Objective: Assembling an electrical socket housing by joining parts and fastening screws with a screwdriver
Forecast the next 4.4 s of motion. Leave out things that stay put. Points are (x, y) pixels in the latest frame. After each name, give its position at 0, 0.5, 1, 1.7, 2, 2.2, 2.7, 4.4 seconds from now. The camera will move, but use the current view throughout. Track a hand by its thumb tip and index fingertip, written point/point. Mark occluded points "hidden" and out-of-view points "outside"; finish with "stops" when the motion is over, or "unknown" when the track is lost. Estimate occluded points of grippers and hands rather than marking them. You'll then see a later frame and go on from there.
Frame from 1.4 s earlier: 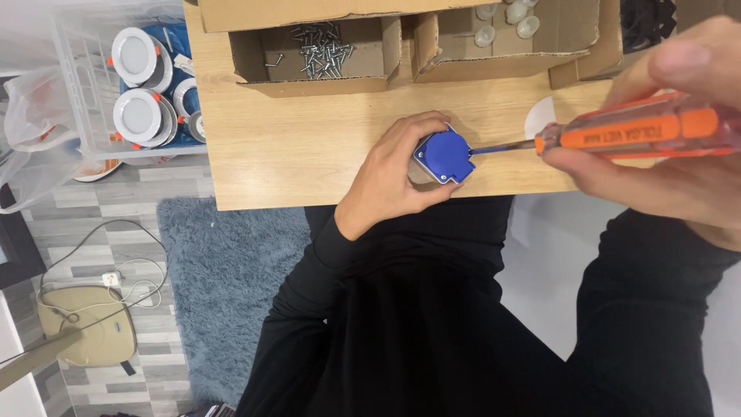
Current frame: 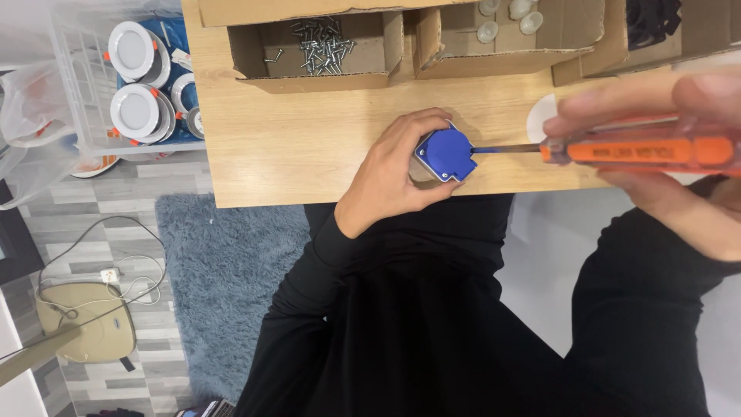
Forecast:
orange-handled screwdriver: (614, 151) (610, 137) (607, 137) (606, 139) (610, 142) (607, 139) (607, 143) (652, 127)
right hand: (606, 161)/(640, 68) (524, 154)/(662, 52) (594, 157)/(665, 53) (507, 163)/(639, 76) (591, 162)/(620, 92) (566, 155)/(641, 61) (587, 173)/(638, 89) (723, 136)/(695, 134)

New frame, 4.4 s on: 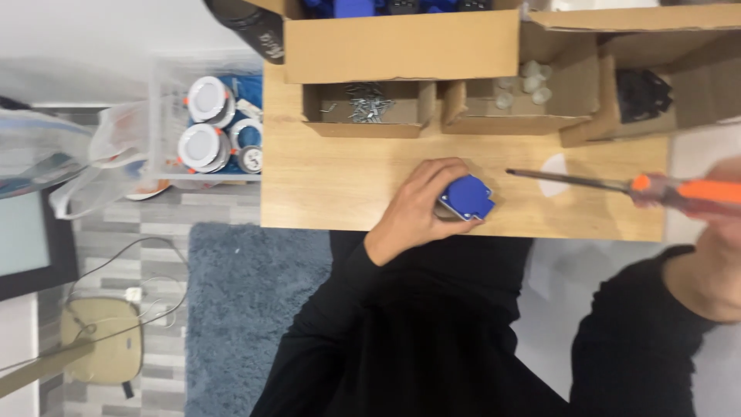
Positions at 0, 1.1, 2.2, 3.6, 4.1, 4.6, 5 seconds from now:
blue electrical socket housing: (467, 198) (467, 178) (472, 179) (466, 180) (473, 181) (475, 181) (478, 185)
orange-handled screwdriver: (654, 190) (505, 166) (507, 153) stops
left hand: (479, 220)/(468, 170) (489, 208)/(461, 149) (476, 202)/(476, 151) (458, 222)/(485, 160) (442, 218)/(484, 161) (446, 206)/(492, 152) (496, 210)/(487, 149)
right hand: (717, 202)/(693, 199) (531, 177)/(548, 169) (535, 165)/(551, 156) stops

